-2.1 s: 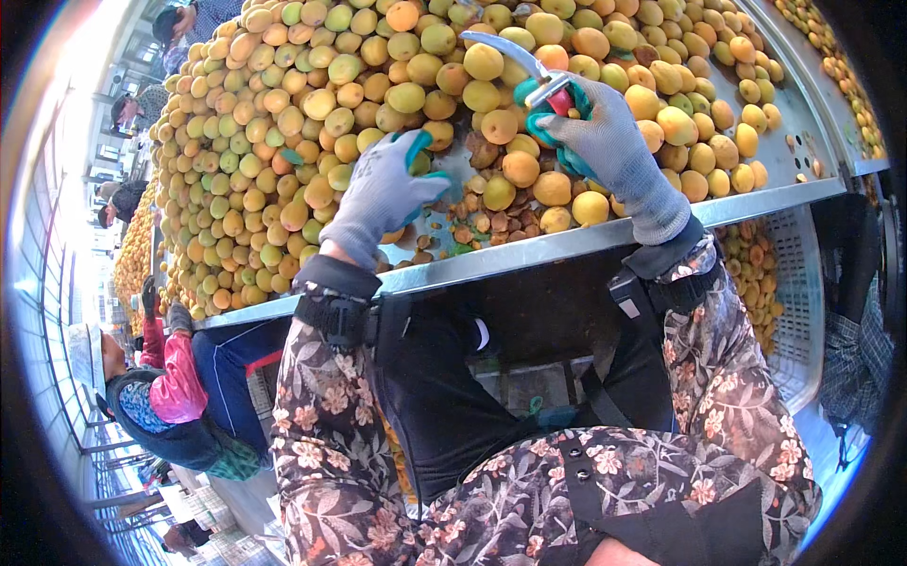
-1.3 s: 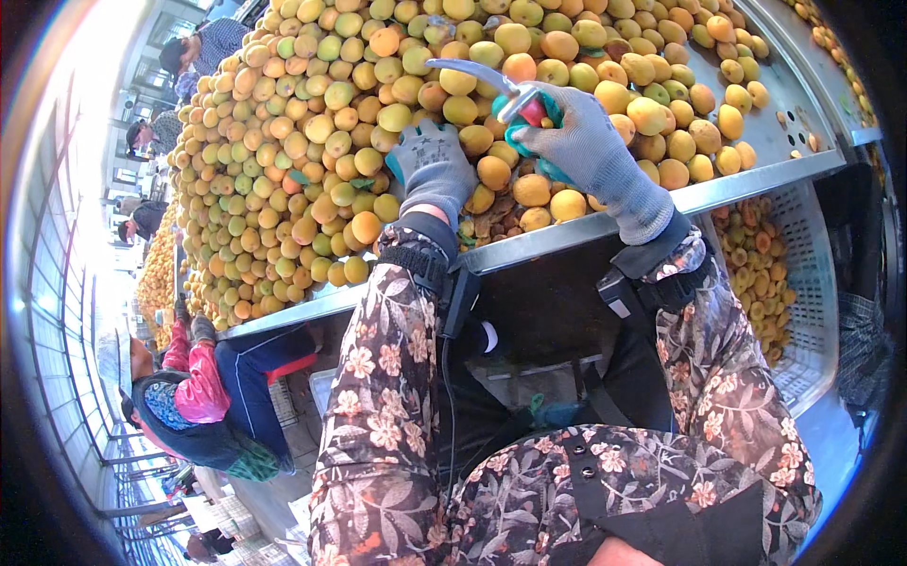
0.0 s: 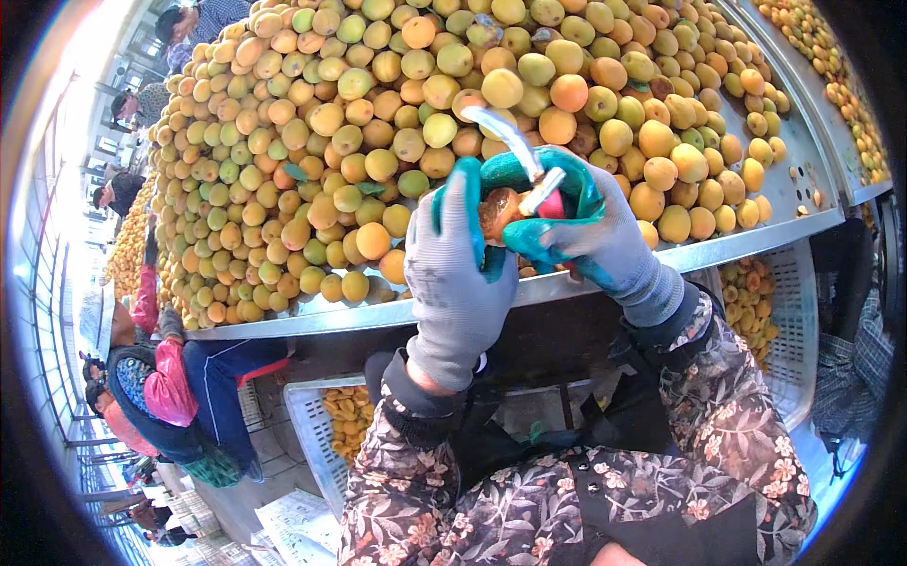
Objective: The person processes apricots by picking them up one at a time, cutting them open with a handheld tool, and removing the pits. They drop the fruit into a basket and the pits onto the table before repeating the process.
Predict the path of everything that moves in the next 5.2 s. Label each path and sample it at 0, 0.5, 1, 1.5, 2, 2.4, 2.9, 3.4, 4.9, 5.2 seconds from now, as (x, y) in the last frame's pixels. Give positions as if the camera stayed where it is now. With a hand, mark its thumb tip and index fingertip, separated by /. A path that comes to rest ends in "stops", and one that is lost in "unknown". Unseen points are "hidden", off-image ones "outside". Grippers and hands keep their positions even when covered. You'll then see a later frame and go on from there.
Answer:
red-handled pitting knife: (546, 198) (560, 200) (546, 223) (619, 157) (640, 174) (604, 186) (605, 202) (601, 207) stops
mushy overripe apricot: (500, 214) (498, 221) (484, 245) (496, 246) (509, 241) (516, 244) (498, 239) (493, 241) (470, 240) (479, 236)
left hand: (499, 239)/(468, 167) (516, 258)/(483, 200) (496, 273)/(474, 220) (515, 281)/(481, 210) (534, 268)/(500, 202) (543, 273)/(501, 198) (529, 263)/(476, 197) (520, 271)/(480, 200) (481, 250)/(495, 210) (473, 240)/(504, 203)
right hand: (518, 239)/(514, 170) (541, 240)/(535, 173) (509, 276)/(518, 208) (685, 100)/(634, 86) (718, 141)/(667, 91) (663, 163)/(636, 112) (559, 226)/(571, 177) (566, 224)/(568, 185) (584, 216)/(576, 178) (584, 246)/(581, 191)

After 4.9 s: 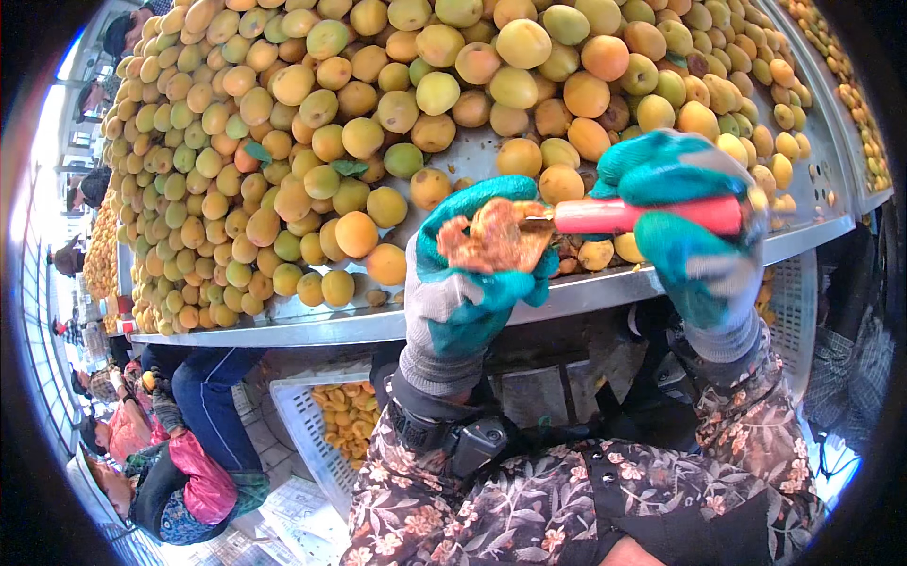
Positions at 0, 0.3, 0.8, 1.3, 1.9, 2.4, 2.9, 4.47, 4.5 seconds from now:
red-handled pitting knife: (666, 216) (690, 230) (682, 247) (694, 242) (689, 224) (676, 207) (666, 138) (668, 104) (672, 104)
mushy overripe apricot: (496, 236) (511, 233) (525, 254) (553, 251) (520, 239) (518, 220) (369, 307) hidden hidden
left hand: (519, 256)/(521, 193) (512, 246)/(535, 186) (497, 262)/(544, 212) (561, 274)/(538, 279) (537, 281)/(540, 197) (537, 264)/(541, 187) (398, 363)/(364, 259) (380, 232)/(338, 209) (378, 229)/(336, 207)
right hand: (656, 219)/(647, 170) (671, 269)/(668, 195) (655, 280)/(659, 211) (650, 277)/(659, 233) (662, 240)/(659, 191) (671, 213)/(657, 178) (730, 120)/(698, 110) (678, 99)/(670, 74) (680, 100)/(669, 75)

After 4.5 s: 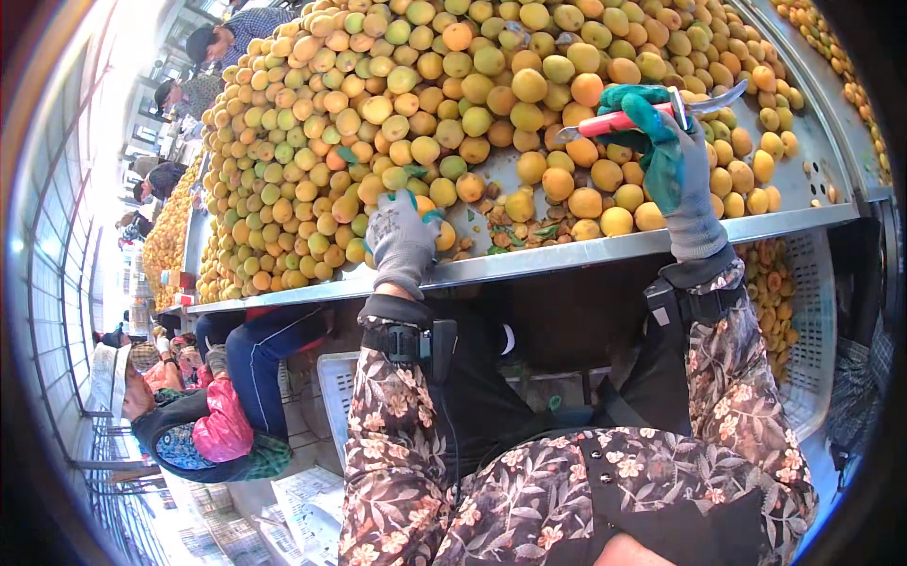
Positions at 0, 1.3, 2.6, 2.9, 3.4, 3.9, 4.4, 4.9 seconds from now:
red-handled pitting knife: (641, 117) (614, 167) (557, 196) (552, 198) (562, 183) (599, 188) (610, 196) (599, 203)
yellow-orange apricot: (422, 208) (479, 162) (511, 184) (517, 187) (461, 162) (501, 157) (502, 164) (503, 172)
left hand: (436, 221)/(406, 202) (509, 189)/(494, 137) (529, 201)/(518, 158) (535, 196)/(522, 168) (480, 167)/(471, 135) (511, 173)/(516, 136) (512, 182)/(518, 146) (515, 199)/(521, 150)
right hand: (646, 113)/(636, 96) (578, 182)/(579, 157) (548, 209)/(540, 132) (541, 207)/(540, 137) (552, 219)/(543, 192) (588, 201)/(581, 152) (604, 208)/(592, 161) (604, 208)/(587, 171)

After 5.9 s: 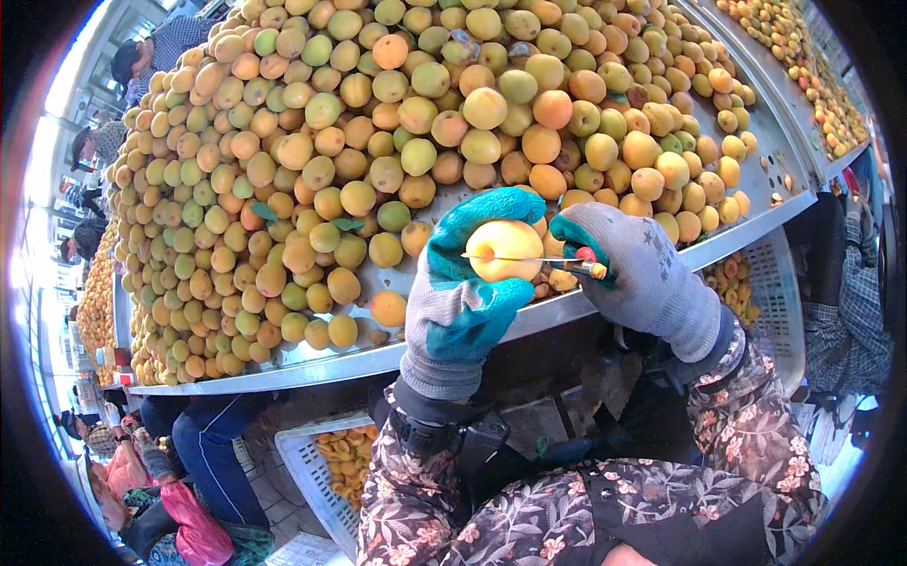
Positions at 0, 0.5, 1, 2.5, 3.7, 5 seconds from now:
red-handled pitting knife: (581, 260) (579, 255) (578, 247) (553, 264) (557, 191) (567, 224)
yellow-orange apricot: (505, 252) (503, 243) (508, 230) (516, 240) (496, 218) (464, 243)
left hand: (538, 285)/(509, 192) (498, 268)/(497, 191) (503, 251)/(493, 170) (541, 248)/(515, 220) (512, 230)/(492, 199) (490, 239)/(447, 188)
right hand: (579, 270)/(570, 224) (584, 265)/(574, 220) (575, 261)/(573, 219) (525, 300)/(510, 208) (523, 215)/(513, 181) (547, 245)/(547, 200)

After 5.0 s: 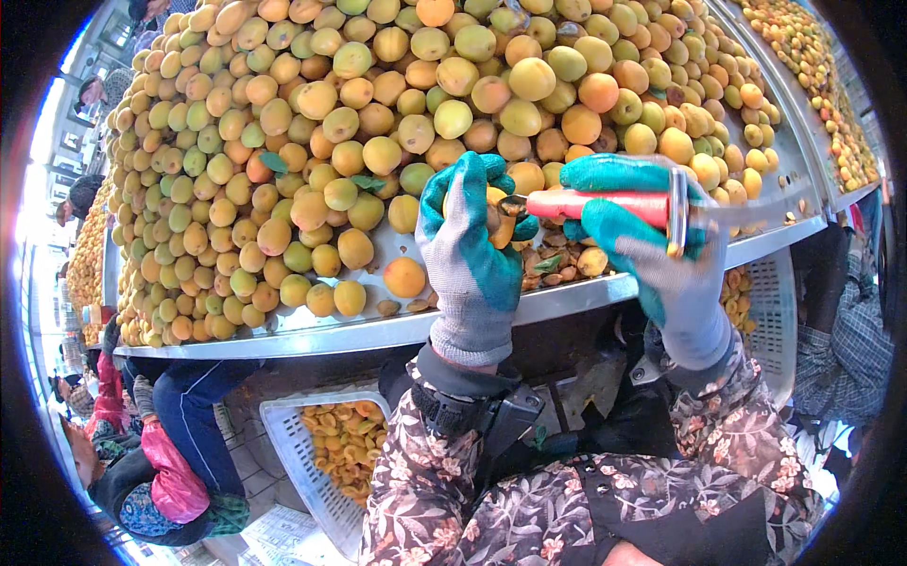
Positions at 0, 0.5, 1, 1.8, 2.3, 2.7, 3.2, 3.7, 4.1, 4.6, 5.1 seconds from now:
red-handled pitting knife: (624, 208) (576, 166) (618, 156) (619, 150) (646, 166) (645, 202) (591, 211) (576, 220) (563, 203) (624, 199) (606, 235)
yellow-orange apricot: (495, 216) (485, 197) (438, 204) hidden hidden hidden hidden hidden hidden hidden hidden
orange apricot with red blush: (405, 277) (405, 277) (405, 277) (405, 277) (495, 224) (568, 192) (539, 210) (532, 217) (519, 207) (498, 191) (495, 204)
left hand: (520, 216)/(487, 154) (507, 187)/(476, 139) (414, 173)/(413, 149) (404, 298)/(349, 284) (501, 255)/(480, 174) (583, 237)/(549, 133) (561, 241)/(549, 173) (534, 239)/(538, 181) (524, 230)/(522, 182) (536, 221)/(509, 145) (517, 216)/(505, 156)
right hand: (601, 227)/(605, 180) (601, 150)/(567, 146) (613, 180)/(606, 162) (626, 157)/(610, 135) (631, 176)/(630, 132) (614, 214)/(631, 162) (575, 224)/(580, 178) (559, 235)/(558, 186) (562, 235)/(540, 215) (600, 225)/(600, 184) (583, 251)/(584, 216)

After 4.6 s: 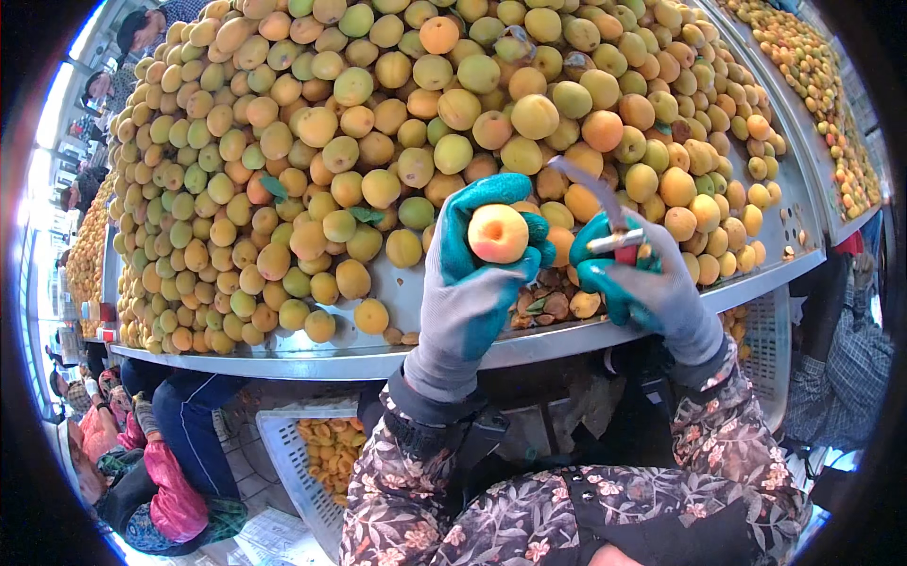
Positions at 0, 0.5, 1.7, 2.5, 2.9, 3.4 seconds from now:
red-handled pitting knife: (622, 243) (602, 276) (571, 260) (583, 258) (595, 263) (582, 242)
orange apricot with red blush: (497, 233) (492, 247) (489, 241) (528, 246) (541, 250) (555, 222)
left hand: (534, 264)/(510, 185) (515, 258)/(505, 201) (506, 262)/(500, 199) (540, 268)/(516, 190) (537, 274)/(525, 193) (551, 231)/(552, 186)
right hand: (597, 268)/(599, 227) (579, 290)/(581, 256) (580, 270)/(577, 232) (583, 269)/(577, 223) (587, 264)/(590, 225) (581, 258)/(582, 211)

